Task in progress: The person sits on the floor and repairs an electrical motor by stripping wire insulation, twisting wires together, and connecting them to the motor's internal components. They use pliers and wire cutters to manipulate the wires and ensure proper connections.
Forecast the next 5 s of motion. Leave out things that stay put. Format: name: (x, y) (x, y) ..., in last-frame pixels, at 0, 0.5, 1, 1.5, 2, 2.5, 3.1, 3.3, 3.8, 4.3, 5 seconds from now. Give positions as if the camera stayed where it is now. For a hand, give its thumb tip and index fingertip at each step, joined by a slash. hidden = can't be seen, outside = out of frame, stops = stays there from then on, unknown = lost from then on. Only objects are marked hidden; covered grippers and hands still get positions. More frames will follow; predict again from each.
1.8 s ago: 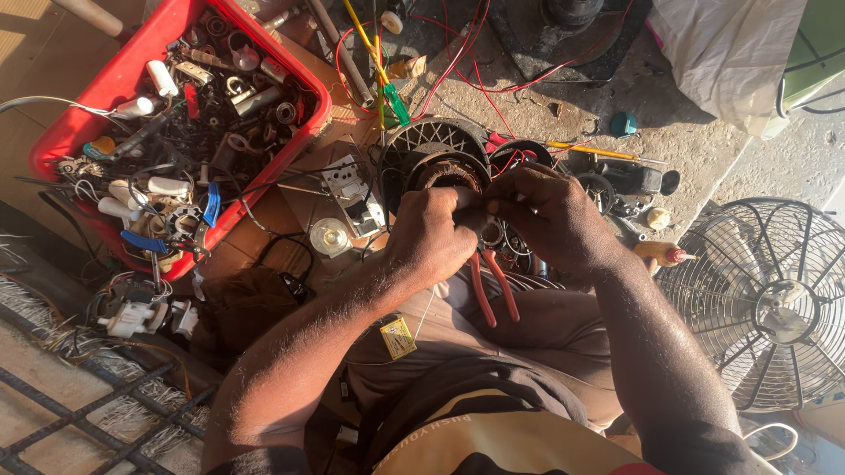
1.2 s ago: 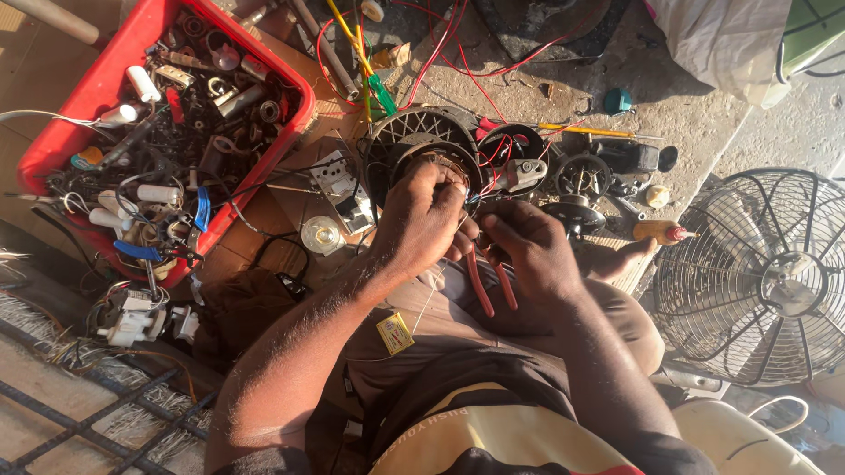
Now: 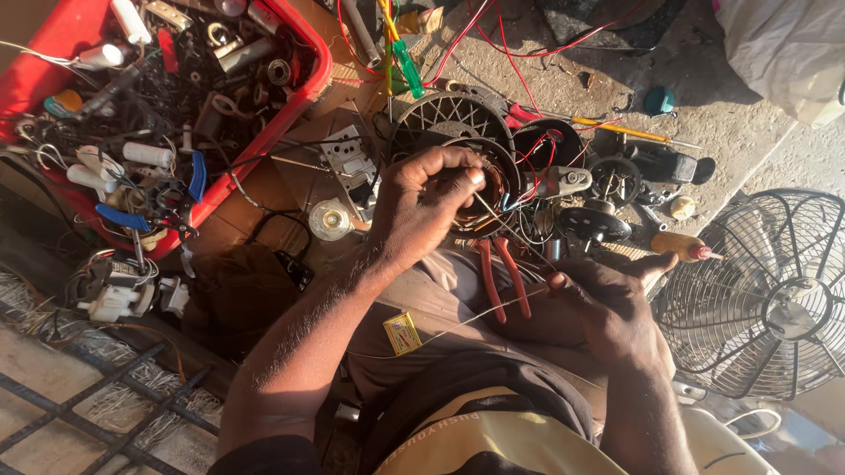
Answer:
white binding thread: (508, 231) (515, 235) (526, 247) (512, 257) (479, 256) (486, 261) (492, 257) (491, 256) (487, 233) (483, 234) (448, 270)
gray metal fan pivot bracket: (565, 181) (565, 181) (565, 181) (565, 181) (565, 181) (565, 181) (565, 181) (565, 181) (565, 181) (565, 181) (544, 241)
left hand: (479, 173)/(482, 167) (483, 189)/(484, 182) (512, 209)/(516, 201) (493, 230)/(499, 219) (451, 288)/(450, 281) (480, 298)/(485, 279) (466, 248)/(453, 239) (460, 239)/(455, 234) (487, 259)/(485, 251) (482, 259)/(484, 248) (449, 229)/(437, 205)
right hand: (558, 279)/(555, 268) (571, 279)/(563, 281) (551, 283)/(537, 280) (533, 292)/(520, 288) (510, 305)/(496, 299) (494, 329)/(483, 320) (520, 326)/(505, 316) (518, 319)/(508, 309) (532, 291)/(521, 273) (584, 178)/(597, 158) (530, 246)/(536, 214)

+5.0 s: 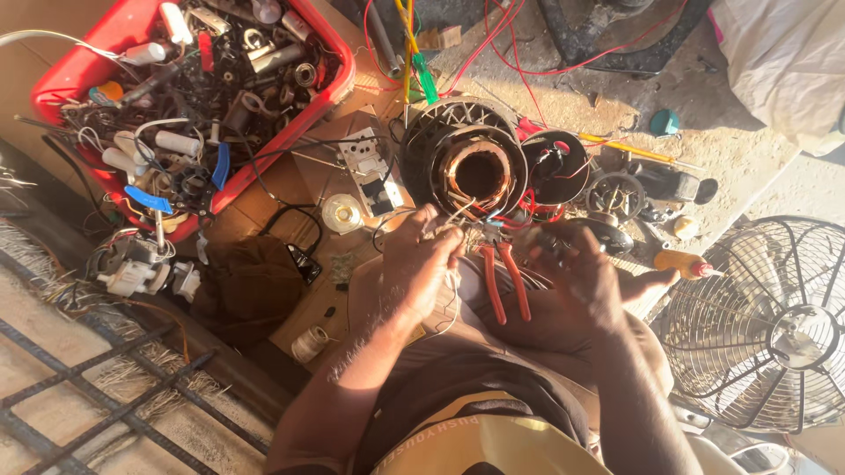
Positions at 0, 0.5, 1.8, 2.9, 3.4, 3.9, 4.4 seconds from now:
white binding thread: (453, 270) (435, 254) (428, 249) (426, 238) stops
gray metal fan pivot bracket: (548, 245) (461, 266) (451, 262) stops
left hand: (457, 230)/(446, 208) (435, 199)/(431, 172) (439, 178)/(437, 176) (450, 167)/(449, 157) (440, 152)/(445, 143) (431, 161)/(435, 148) (423, 185)/(442, 151)
right hand: (534, 252)/(542, 223) (465, 295)/(476, 259) (428, 213)/(433, 202) (502, 143)/(501, 128) (450, 171)/(451, 160) (473, 166)/(471, 165) (463, 168)/(458, 167)

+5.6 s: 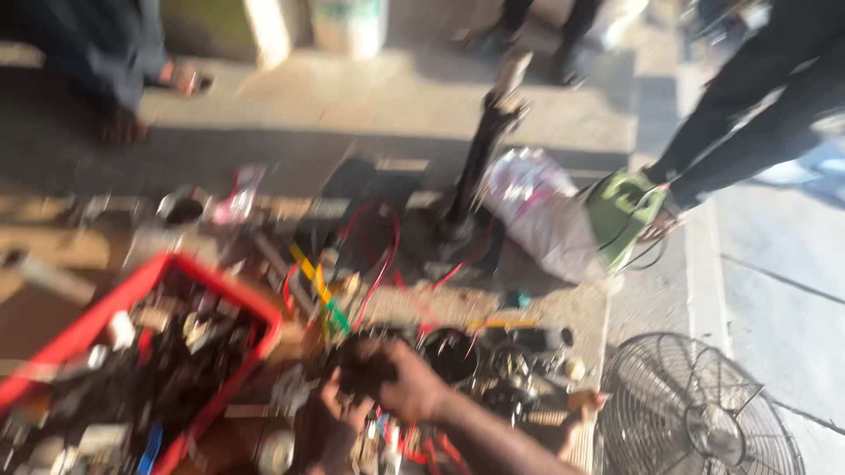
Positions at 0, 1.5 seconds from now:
left hand: (378, 390)/(355, 361) (337, 427)/(338, 407)
right hand: (345, 381)/(339, 372) (397, 409)/(392, 390)

